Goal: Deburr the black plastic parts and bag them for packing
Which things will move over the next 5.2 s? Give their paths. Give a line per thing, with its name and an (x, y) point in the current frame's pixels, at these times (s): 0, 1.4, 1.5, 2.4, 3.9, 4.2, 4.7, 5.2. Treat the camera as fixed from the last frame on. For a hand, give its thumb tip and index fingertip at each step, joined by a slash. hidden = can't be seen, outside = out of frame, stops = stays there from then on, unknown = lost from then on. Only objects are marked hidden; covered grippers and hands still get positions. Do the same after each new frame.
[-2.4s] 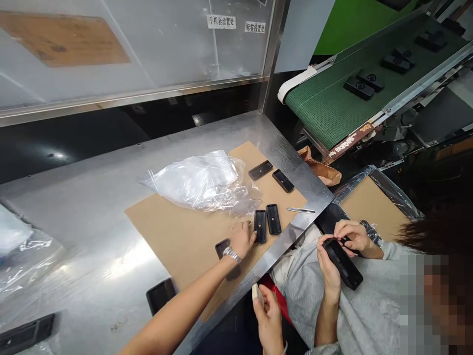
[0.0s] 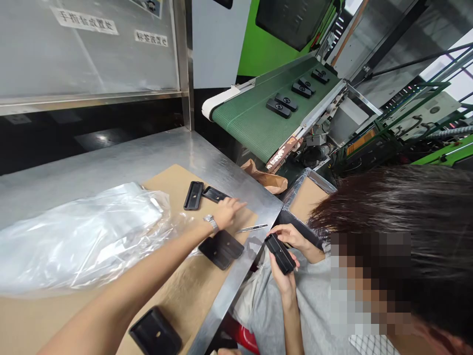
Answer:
black plastic shell: (281, 254) (281, 254) (281, 254) (273, 247) (208, 349) (182, 328) (176, 353) outside
right hand: (282, 260)/(266, 267) (182, 296)/(187, 271) (184, 304)/(188, 278) (277, 252)/(279, 245) (241, 279)/(233, 278) (239, 316)/(235, 305) (231, 340)/(223, 324) (217, 340)/(211, 331)

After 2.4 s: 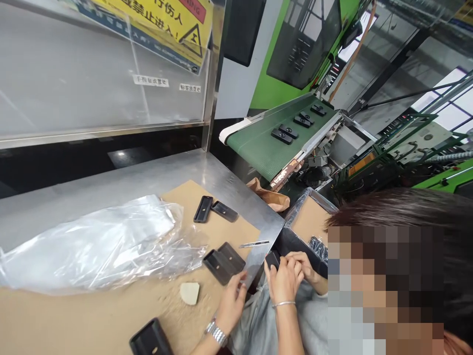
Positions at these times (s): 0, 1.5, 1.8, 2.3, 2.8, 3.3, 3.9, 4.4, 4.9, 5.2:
black plastic shell: (273, 262) (215, 342) (192, 325) (187, 344) outside outside outside outside outside (189, 350)
left hand: (246, 284)/(250, 274) (220, 291)/(247, 324) (194, 286)/(214, 293) (190, 292)/(216, 305) (202, 315)/outside (216, 302)/(238, 343) (217, 299)/(241, 332) (211, 297)/(235, 326) (199, 300)/(223, 328) (197, 300)/(223, 320)
right hand: (277, 268)/(279, 262) (244, 285)/(237, 285) (241, 322)/(236, 313) (233, 341)/(227, 325) (223, 334)/(218, 325) (239, 312)/(231, 305) (240, 298)/(234, 299) (234, 299)/(234, 298) (247, 279)/(238, 291) (225, 291)/(221, 286)

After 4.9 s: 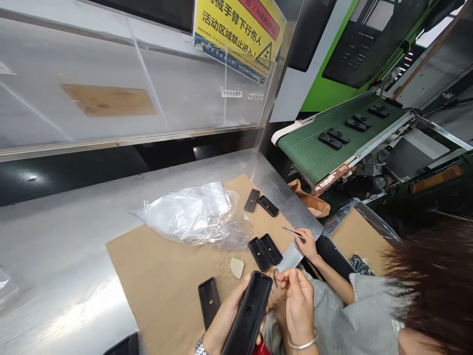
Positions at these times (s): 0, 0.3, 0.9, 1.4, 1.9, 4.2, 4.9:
black plastic shell: (248, 315) (250, 310) (251, 302) (251, 307) (250, 292) (309, 282) (309, 282)
black plastic shell: (210, 302) (210, 302) (210, 302) (210, 302) (210, 302) (210, 302) (195, 323)
left hand: (251, 274)/(269, 306) (250, 274)/(269, 299) (249, 266)/(265, 285) (251, 267)/(269, 289) (246, 259)/(263, 271) (281, 291)/(281, 289) (161, 322)/(183, 314)
right hand: (292, 271)/(282, 279) (274, 274)/(269, 268) (270, 280)/(264, 276) (266, 267)/(262, 266) (276, 252)/(271, 254) (330, 287)/(322, 283) (197, 319)/(198, 324)

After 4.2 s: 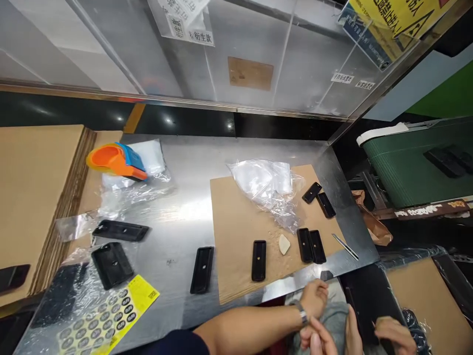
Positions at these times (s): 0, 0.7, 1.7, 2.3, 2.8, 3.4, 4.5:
black plastic shell: (259, 260) (247, 268) (230, 294) (226, 310) (229, 324) (248, 308) (244, 264)
left hand: (323, 292)/(323, 291) (238, 254)/(247, 257) (194, 297)/(231, 303) outside/(220, 327) outside/(236, 328) (208, 335)/(223, 297) (233, 269)/(235, 251)
right hand: (399, 333)/(384, 320) (262, 268)/(259, 272) (224, 351)/(230, 320) outside/(220, 344) (226, 350)/(216, 340) (262, 281)/(255, 267) (281, 207)/(284, 204)

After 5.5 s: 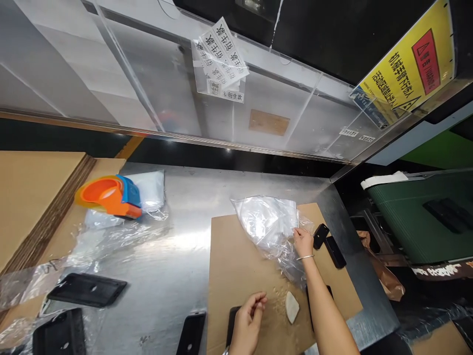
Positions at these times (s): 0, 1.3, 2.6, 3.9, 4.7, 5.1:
black plastic shell: (234, 324) (234, 324) (234, 324) outside (248, 341) (255, 346)
small clear plastic bag: (297, 233) outside outside (239, 312) (238, 328) outside
left hand: (265, 300)/(267, 294) (224, 353)/(239, 333) outside (234, 330)/(233, 321) outside/(244, 341) outside
right hand: (293, 229)/(293, 230) outside outside outside outside/(252, 353) outside

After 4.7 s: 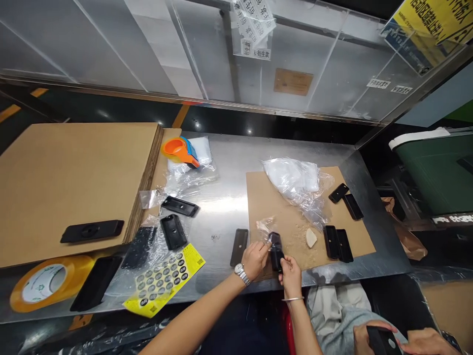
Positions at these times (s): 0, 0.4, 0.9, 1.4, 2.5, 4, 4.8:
black plastic shell: (276, 252) (277, 250) (261, 274) (224, 215) (234, 217) stops
black plastic shell: (239, 248) (239, 248) (239, 248) (239, 248) (268, 255) (292, 253) (295, 256)
small clear plastic bag: (270, 239) (278, 249) (266, 274) (226, 215) (233, 218) stops
left hand: (268, 250)/(274, 246) (283, 270)/(292, 267) (260, 254)/(275, 264) (226, 209)/(226, 208) unknown
right hand: (283, 258)/(279, 257) (287, 262)/(289, 259) (273, 278)/(270, 272) (266, 255)/(267, 258) (271, 267)/(270, 268) (299, 262)/(294, 256) (302, 266)/(299, 258)

